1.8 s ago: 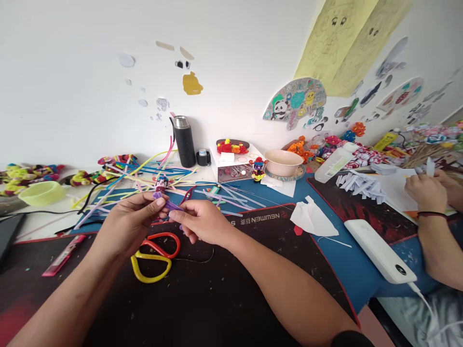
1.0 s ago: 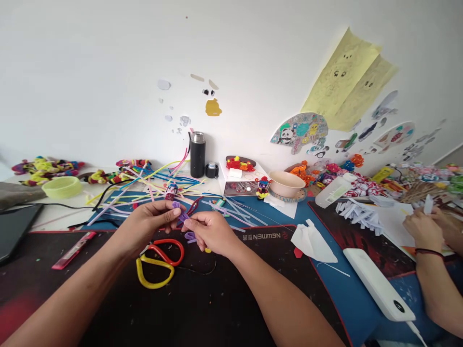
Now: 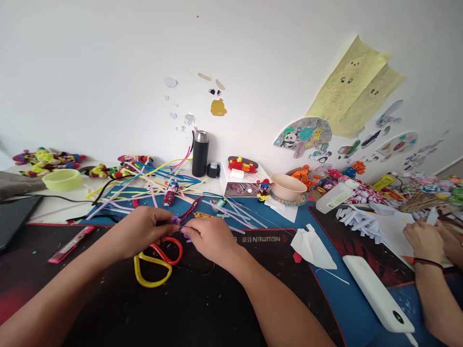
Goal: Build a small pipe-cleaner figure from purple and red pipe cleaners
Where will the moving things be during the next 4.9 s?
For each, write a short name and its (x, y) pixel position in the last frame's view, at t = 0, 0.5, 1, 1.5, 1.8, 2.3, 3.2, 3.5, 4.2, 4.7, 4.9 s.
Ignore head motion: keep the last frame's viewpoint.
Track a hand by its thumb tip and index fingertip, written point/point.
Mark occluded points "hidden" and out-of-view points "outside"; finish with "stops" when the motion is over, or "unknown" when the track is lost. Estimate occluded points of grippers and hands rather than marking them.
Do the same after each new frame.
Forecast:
purple pipe cleaner: (177, 222) (176, 220) (177, 228) (180, 223) (179, 221) (181, 215) (183, 216) (184, 218) (185, 217) (186, 215) (190, 216)
left hand: (182, 229)/(167, 233) (184, 234)/(171, 237) (185, 242)/(175, 248) (186, 230)/(177, 237) (184, 225)/(180, 226) (187, 214)/(181, 219) (191, 226)/(180, 227) (193, 226)/(181, 227) (191, 220)/(184, 217) (188, 214)/(186, 215) (194, 216)/(188, 218)
right hand: (181, 228)/(183, 234) (180, 224)/(182, 233) (178, 229)/(181, 238) (181, 221)/(184, 231) (181, 222)/(181, 230) (182, 219)/(184, 223) (185, 217)/(186, 224) (186, 218)/(185, 224) (184, 215)/(185, 223) (189, 211)/(188, 224) (190, 211)/(191, 224)

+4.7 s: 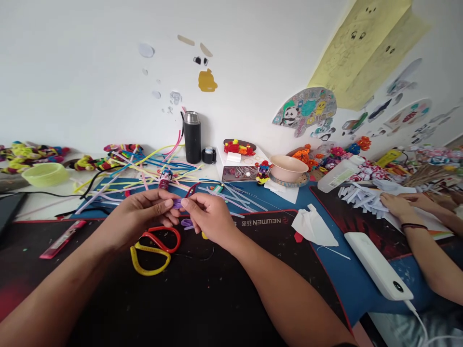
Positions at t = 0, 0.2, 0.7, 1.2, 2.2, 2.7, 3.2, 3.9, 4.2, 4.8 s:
left hand: (178, 202)/(178, 203) (184, 204)/(180, 206) (184, 203)/(178, 209) (186, 206)/(177, 211) (188, 205)/(178, 208) (185, 202)/(180, 205) (186, 209)/(185, 195) (186, 205)/(180, 207) (185, 207)/(181, 205) (185, 202)/(180, 201)
right hand: (180, 199)/(182, 212) (181, 199)/(185, 213) (175, 207)/(179, 204) (176, 211)/(181, 217) (177, 207)/(180, 211) (178, 204)/(181, 208) (182, 199)/(189, 204) (179, 205)/(185, 211) (178, 203)/(185, 208) (181, 199)/(185, 202)

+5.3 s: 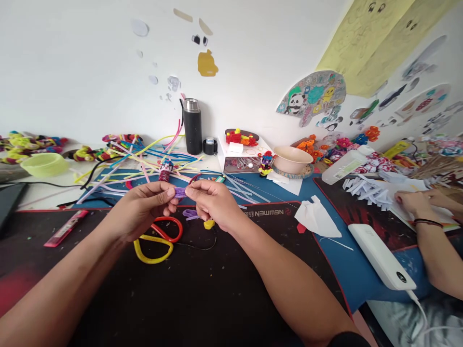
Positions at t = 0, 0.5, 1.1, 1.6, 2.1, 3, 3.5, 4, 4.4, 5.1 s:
purple pipe cleaner: (180, 193) (180, 192) (180, 193) (183, 188) (184, 188) (184, 194) (182, 187) (184, 188) (180, 195) (183, 207)
purple pipe cleaner: (190, 213) (190, 213) (190, 213) (186, 205) (183, 197) (178, 193) (171, 191) (164, 184) (161, 184) (167, 187)
left hand: (177, 194)/(174, 195) (187, 198)/(185, 187) (185, 197)/(184, 192) (189, 208)/(194, 213) (189, 199)/(182, 202) (188, 191)/(185, 193) (179, 189)/(179, 181) (169, 182)/(167, 181) (167, 182)/(164, 181) (170, 186)/(168, 183)
right hand: (183, 190)/(186, 195) (183, 189)/(189, 195) (183, 191)/(188, 197) (185, 185)/(192, 191) (185, 184)/(192, 191) (183, 189)/(187, 195) (187, 187)/(190, 193) (189, 187)/(192, 193) (189, 192)/(188, 199) (188, 200)/(190, 205)

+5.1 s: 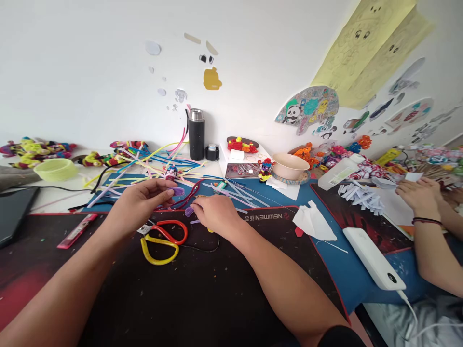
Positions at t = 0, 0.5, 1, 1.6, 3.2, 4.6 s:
purple pipe cleaner: (177, 192) (181, 197) (188, 202) (185, 205) (181, 212) (168, 182)
left hand: (180, 191)/(176, 188) (183, 195)/(181, 190) (191, 201)/(189, 193) (187, 203)/(188, 192) (179, 205)/(177, 208) (161, 192)/(157, 180)
right hand: (193, 204)/(194, 209) (192, 191)/(192, 197) (188, 198)/(190, 205) (189, 199)/(191, 206) (185, 205)/(191, 216) (202, 183)/(207, 197)

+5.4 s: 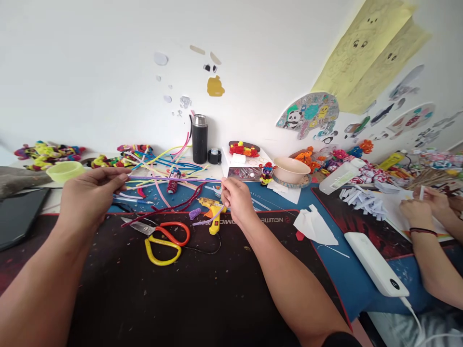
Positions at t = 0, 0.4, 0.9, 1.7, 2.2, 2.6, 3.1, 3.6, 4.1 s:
purple pipe cleaner: (176, 179) (182, 178) (184, 180) (182, 179) (141, 208) (177, 177) (199, 189) (203, 191) (199, 196)
left hand: (135, 176)/(131, 172) (142, 183)/(132, 178) (140, 187)/(133, 181) (137, 178)/(135, 178) (119, 169)/(116, 167) (128, 170)/(128, 166) (156, 177)/(155, 174) (149, 173)/(156, 169) (194, 207)/(196, 195)
right hand: (221, 177)/(226, 190) (230, 173)/(234, 185) (232, 172)/(237, 184) (233, 170)/(238, 186) (246, 165)/(251, 181) (219, 178)/(219, 187) (198, 192)/(192, 193) (205, 185)/(201, 192) (203, 186)/(198, 194)

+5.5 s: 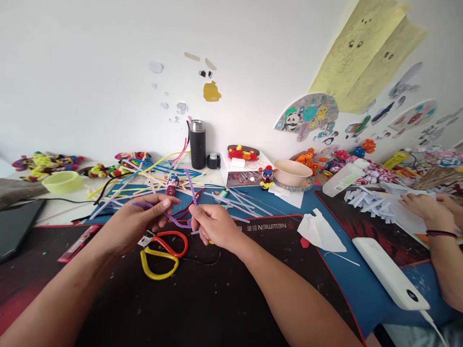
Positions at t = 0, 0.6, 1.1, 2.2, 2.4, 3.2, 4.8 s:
purple pipe cleaner: (182, 224) (177, 222) (174, 223) (179, 255) (185, 248) (187, 248) (200, 202)
left hand: (176, 202)/(178, 205) (180, 213)/(185, 208) (177, 207)/(176, 220) (199, 229)/(187, 240) (201, 226)/(187, 237) (198, 228)/(184, 239) (188, 207)/(190, 212)
right hand: (189, 203)/(195, 228) (171, 228)/(192, 250) (171, 227)/(182, 248) (181, 219)/(185, 221) (183, 217)/(187, 218) (184, 221)/(188, 224) (213, 186)/(219, 194)

